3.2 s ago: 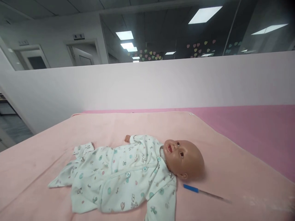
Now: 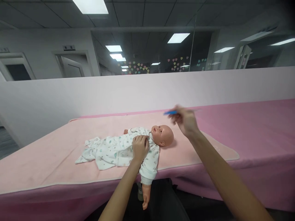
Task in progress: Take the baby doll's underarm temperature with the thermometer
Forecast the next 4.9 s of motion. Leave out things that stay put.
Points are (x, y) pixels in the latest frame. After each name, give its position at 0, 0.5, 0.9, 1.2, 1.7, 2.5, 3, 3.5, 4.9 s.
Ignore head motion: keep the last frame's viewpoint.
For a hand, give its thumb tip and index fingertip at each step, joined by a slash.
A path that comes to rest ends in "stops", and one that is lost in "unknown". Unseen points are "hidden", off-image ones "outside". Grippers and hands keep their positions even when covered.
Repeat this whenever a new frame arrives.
thermometer stick with blue cap: (181, 112) (164, 140) (171, 152) stops
left hand: (147, 139)/(150, 138) (146, 139)/(148, 139) (147, 139)/(149, 137) (148, 140)/(150, 138) (147, 139)/(148, 137) (147, 138)/(147, 135) (145, 138)/(147, 136) (145, 138)/(146, 137) (140, 144)/(141, 141)
right hand: (157, 128)/(161, 138) (161, 131)/(161, 141) (168, 147)/(169, 151) (178, 141)/(177, 141) (148, 138)/(142, 135) (150, 138)/(146, 137) (149, 138)/(145, 136) (149, 138)/(146, 136) (144, 141)/(141, 140)

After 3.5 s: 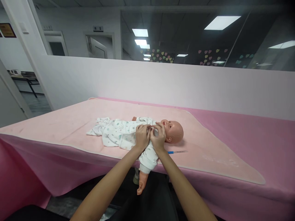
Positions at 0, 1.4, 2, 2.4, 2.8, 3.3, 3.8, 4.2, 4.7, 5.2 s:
left hand: (150, 128)/(152, 128) (144, 133)/(146, 130) (142, 131)/(145, 131) (142, 131)/(144, 130) (143, 131)/(144, 129) (140, 130)/(141, 129) (132, 133)/(134, 132) (131, 133)/(133, 133) (133, 133)/(135, 132) (132, 132)/(135, 131)
right hand: (155, 130)/(152, 127) (149, 131)/(145, 130) (147, 132)/(145, 131) (146, 131)/(144, 130) (146, 131)/(145, 131) (147, 131)/(145, 132) stops

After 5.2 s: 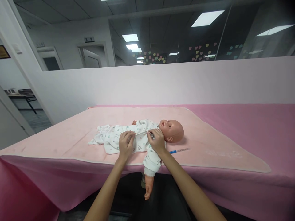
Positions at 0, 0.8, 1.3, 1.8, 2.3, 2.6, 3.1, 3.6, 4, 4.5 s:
thermometer stick with blue cap: (179, 150) (179, 150) (179, 150) (176, 150) (179, 148) (165, 123) hidden hidden hidden hidden
left hand: (133, 136)/(136, 135) (135, 136)/(135, 138) (129, 137)/(128, 136) (134, 127)/(137, 124) (147, 125)/(146, 129) (143, 114)/(142, 116) (145, 123)/(146, 118) (139, 114)/(141, 115) (138, 128)/(138, 123) (144, 120)/(142, 121)
right hand: (149, 133)/(148, 134) (149, 133)/(148, 134) (149, 132)/(148, 134) (178, 143)/(172, 143) (191, 147)/(187, 148) (175, 124)/(172, 125) (150, 121)/(149, 119) (152, 128)/(152, 129) (153, 121)/(152, 122) (172, 118)/(170, 120)

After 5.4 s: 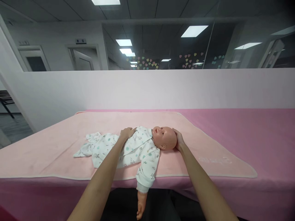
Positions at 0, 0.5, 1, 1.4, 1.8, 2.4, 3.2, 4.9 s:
left hand: (137, 128)/(134, 133) (136, 128)/(133, 133) (136, 128)/(134, 132) (137, 128)/(134, 133) (137, 128)/(134, 132) (137, 128)/(134, 132) (136, 128)/(134, 132) (138, 123)/(141, 126)
right hand: (171, 129)/(162, 130) (172, 128)/(162, 130) (172, 128)/(161, 130) (172, 128)/(162, 130) (174, 128)/(163, 130) (176, 128)/(169, 128) (174, 127)/(169, 127) (144, 132)/(142, 132)

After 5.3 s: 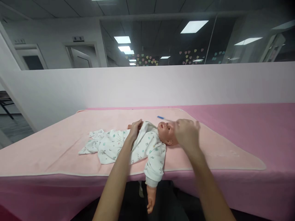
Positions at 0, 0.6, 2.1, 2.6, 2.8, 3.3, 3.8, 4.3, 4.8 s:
thermometer stick with blue cap: (170, 121) (152, 125) (187, 153) stops
left hand: (144, 121)/(147, 127) (154, 134)/(154, 133) (151, 128)/(150, 129) (153, 130)/(153, 131) (153, 131)/(153, 130) (152, 133)/(153, 131) (151, 132)/(153, 130) (148, 141)/(152, 127) (136, 138)/(142, 135)
right hand: (170, 124)/(168, 128) (166, 129)/(161, 128) (156, 135)/(152, 131) (156, 133)/(152, 130) (156, 133)/(152, 131) (155, 133)/(153, 132) (155, 134)/(151, 132) (154, 133)/(152, 132) (145, 139)/(141, 139)

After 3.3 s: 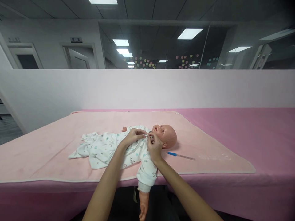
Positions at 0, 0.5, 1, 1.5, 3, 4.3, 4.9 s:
left hand: (147, 136)/(148, 134) (145, 135)/(147, 133) (143, 144)/(146, 129) (130, 141)/(136, 138) (134, 145)/(137, 142) (133, 142)/(136, 142) (134, 142)/(137, 141)
right hand: (150, 136)/(147, 135) (149, 137)/(145, 135) (149, 136)/(146, 135) (140, 142)/(135, 142) (141, 142)/(137, 141) (140, 140)/(137, 142) (140, 140)/(138, 141)

